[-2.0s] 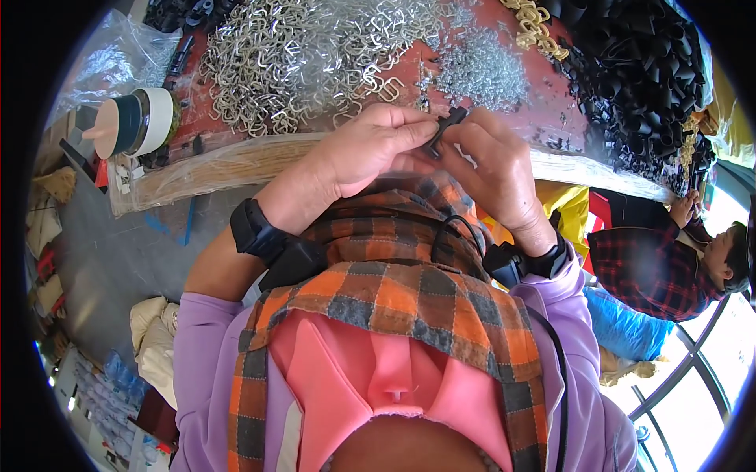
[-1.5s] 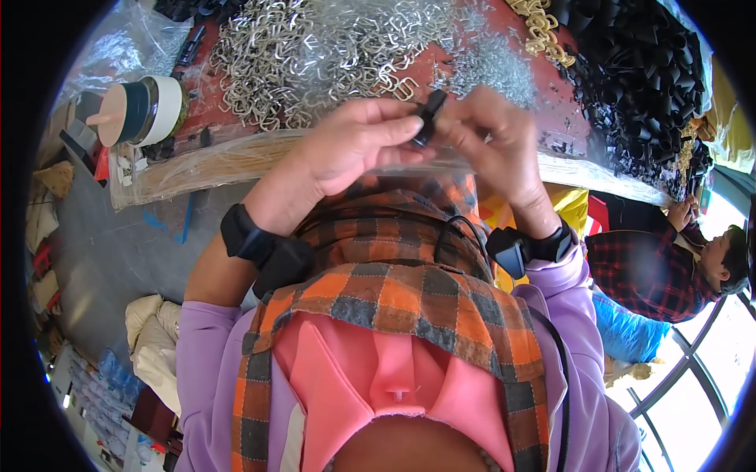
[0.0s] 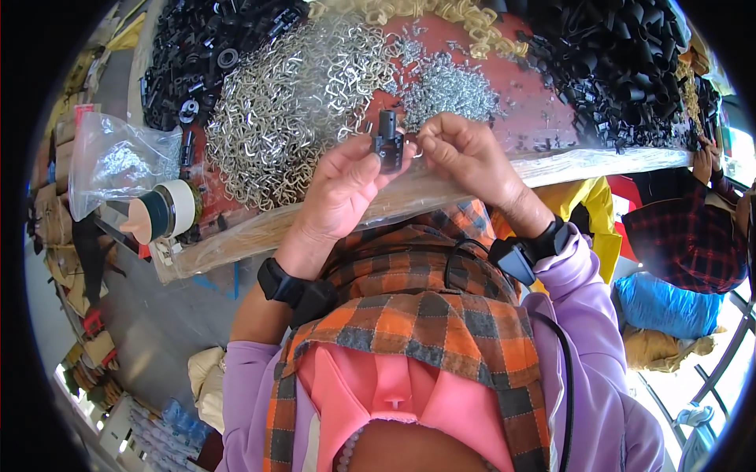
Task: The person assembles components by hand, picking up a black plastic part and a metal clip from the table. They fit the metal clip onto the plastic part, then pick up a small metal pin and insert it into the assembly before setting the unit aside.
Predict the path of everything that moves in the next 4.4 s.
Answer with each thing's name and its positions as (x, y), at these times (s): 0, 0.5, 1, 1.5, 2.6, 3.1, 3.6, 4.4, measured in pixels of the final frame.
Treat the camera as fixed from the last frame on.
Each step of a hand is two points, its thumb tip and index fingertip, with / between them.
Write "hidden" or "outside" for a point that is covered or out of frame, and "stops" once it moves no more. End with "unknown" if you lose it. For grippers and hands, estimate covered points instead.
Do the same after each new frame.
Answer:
black plastic core: (387, 142) (380, 164) (382, 156) (416, 152) (406, 191) (415, 173) (400, 157) (411, 149)
silver metal clip: (416, 151) (411, 174) (410, 162) hidden hidden hidden hidden hidden
beige plastic ring: hidden hidden hidden hidden hidden (497, 133) (440, 155) (457, 157)
left hand: (374, 157)/(391, 139) (359, 177)/(386, 155) (361, 169)/(387, 155) (396, 170)/(412, 160) (395, 218)/(407, 175) (411, 194)/(416, 163) (396, 176)/(406, 156) (401, 164)/(413, 146)
right hand: (426, 144)/(423, 147) (407, 164)/(404, 163) (413, 156)/(416, 156) (434, 175)/(438, 171) (501, 65)/(510, 63) (504, 129)/(490, 140) (457, 147)/(444, 151) (445, 173)/(457, 153)

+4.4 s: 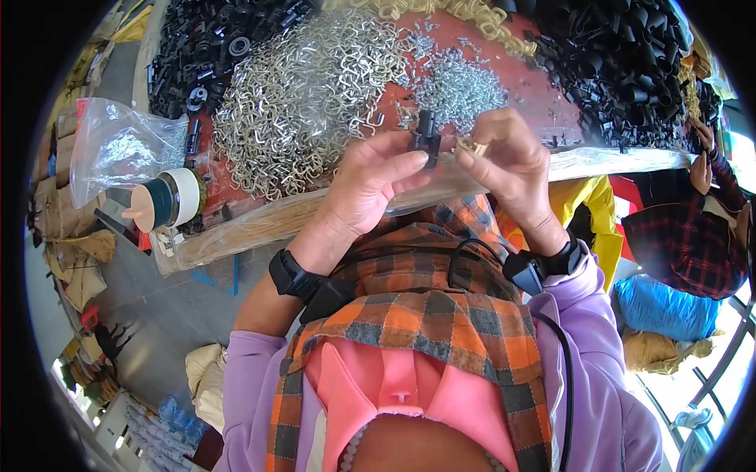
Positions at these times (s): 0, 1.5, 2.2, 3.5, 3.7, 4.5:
black plastic core: (425, 139) (423, 162) (424, 153) (431, 170) (433, 167) (430, 162)
beige plastic ring: (470, 149) (421, 169) stops
left hand: (415, 154)/(427, 137) (412, 161)/(426, 165) (411, 156)/(426, 155) (426, 179)/(444, 179) (425, 175)/(443, 164) (416, 166)/(427, 151)
right hand: (458, 164)/(470, 145) (576, 118)/(582, 108) (555, 94)/(547, 98) (449, 184)/(447, 166) (442, 182)/(445, 162) (604, 86)/(608, 71)

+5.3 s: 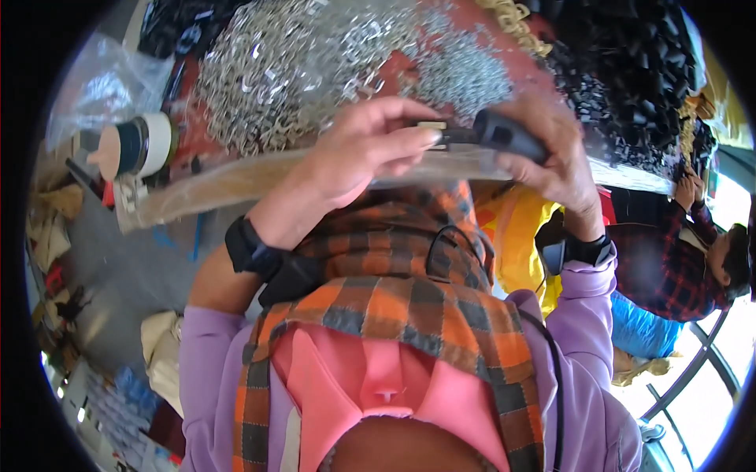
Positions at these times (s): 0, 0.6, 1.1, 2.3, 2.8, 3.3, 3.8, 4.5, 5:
black plastic core: (442, 135) (402, 143) hidden hidden hidden hidden hidden hidden hidden
black plastic handle sleeve: (510, 136) (445, 164) (469, 195) hidden hidden hidden hidden hidden hidden
left hand: (424, 131)/(433, 118) (423, 152)/(425, 135) (451, 164)/(445, 132) (224, 0)/outside (210, 0)/outside (460, 116)/(462, 107) (471, 125)/(464, 121) (474, 119)/(462, 118) (453, 88)/(442, 87)
right hand: (500, 160)/(502, 109) (428, 191)/(432, 141) (449, 230)/(432, 154) (537, 101)/(535, 93) (530, 108)/(529, 105) (498, 119)/(489, 112) (482, 130)/(480, 121) (480, 117)/(480, 113) (467, 112)/(464, 115)

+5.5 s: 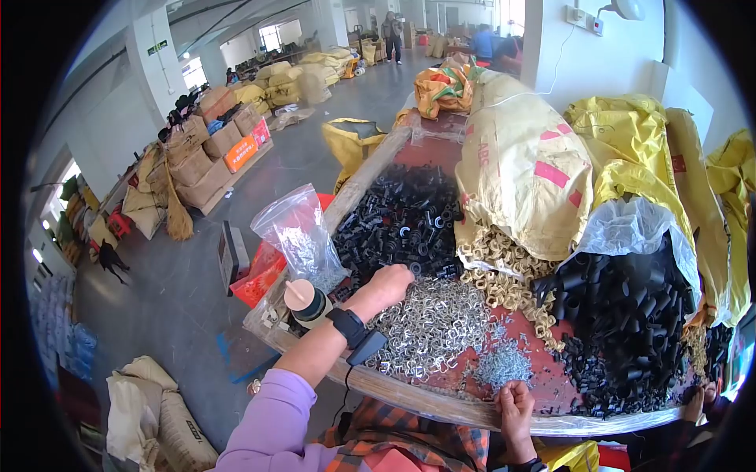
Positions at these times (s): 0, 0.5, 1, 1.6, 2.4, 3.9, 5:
black plastic core: hidden (452, 335) (477, 383) (475, 398) (427, 370) (459, 380) (466, 394)
left hand: (401, 290)/(406, 286) (447, 328)/(459, 325) (471, 377)/(481, 380) (469, 395)/(478, 401) (420, 369)/(428, 372) (446, 382)/(460, 379) (456, 393)/(464, 397)
right hand: (504, 387)/(504, 389) (500, 394)/(500, 400) (484, 399)/(485, 398) (471, 411)/(473, 406) (457, 369)/(458, 361) (475, 391)/(478, 391) (497, 408)/(503, 400)

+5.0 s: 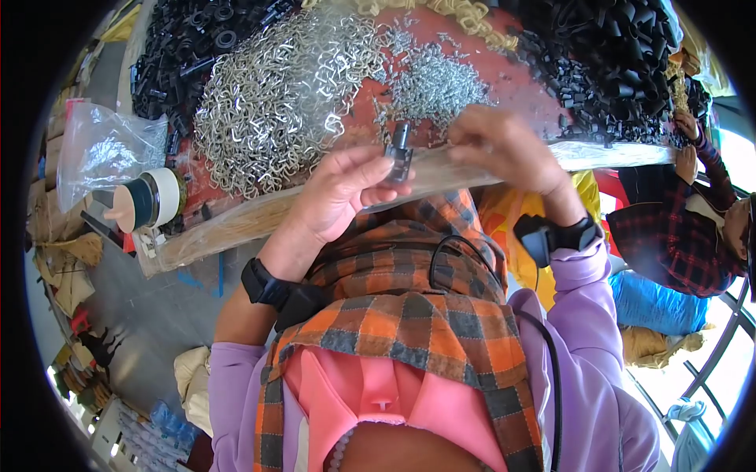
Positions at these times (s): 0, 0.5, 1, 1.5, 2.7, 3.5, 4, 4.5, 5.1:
black plastic core: (399, 152) (397, 155) (402, 148) (398, 147) (394, 146) (395, 149) (411, 144) (411, 143) (396, 158)
beige plastic ring: hidden hidden (420, 150) (401, 146) (395, 153) (397, 157) (409, 157) (400, 159) (390, 162)
right hand: (460, 155)/(463, 139) (519, 55)/(522, 47) (433, 140)/(429, 148) (412, 140)/(409, 146) (566, 118)/(571, 113) (540, 115)/(540, 104) (436, 152)/(425, 138) (412, 173)/(406, 152) (632, 124)/(637, 110)

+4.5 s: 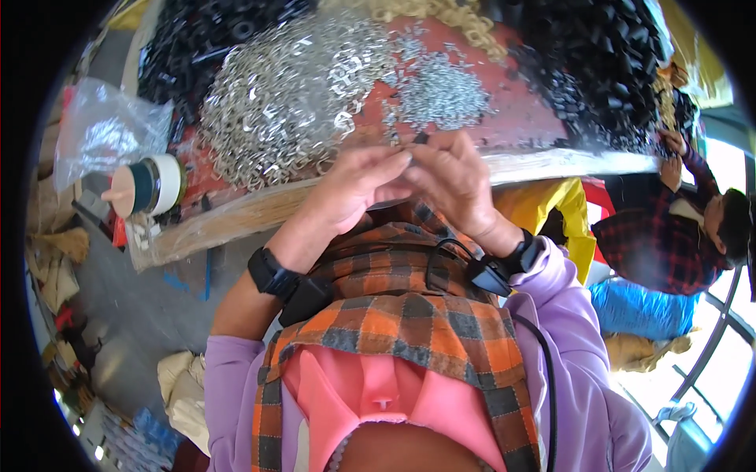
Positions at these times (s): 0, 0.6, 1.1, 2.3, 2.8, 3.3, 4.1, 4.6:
black plastic core: (417, 144) (401, 158) (399, 157) (410, 174) hidden hidden hidden hidden
black plastic handle sleeve: hidden hidden (621, 97) (457, 185) (461, 193) (447, 208) hidden hidden
left hand: (401, 155)/(416, 155) (384, 151)/(398, 167) (385, 154)/(398, 149) (423, 178)/(425, 169) (430, 173)/(434, 167) (439, 173)/(446, 159) (206, 44)/(194, 36) (186, 57)/(184, 47)
right hand: (416, 172)/(412, 151) (618, 133)/(623, 119) (609, 100)/(626, 83) (461, 135)/(428, 167) (495, 155)/(447, 127) (430, 245)/(414, 162) (577, 236)/(583, 235) (513, 116)/(513, 110)

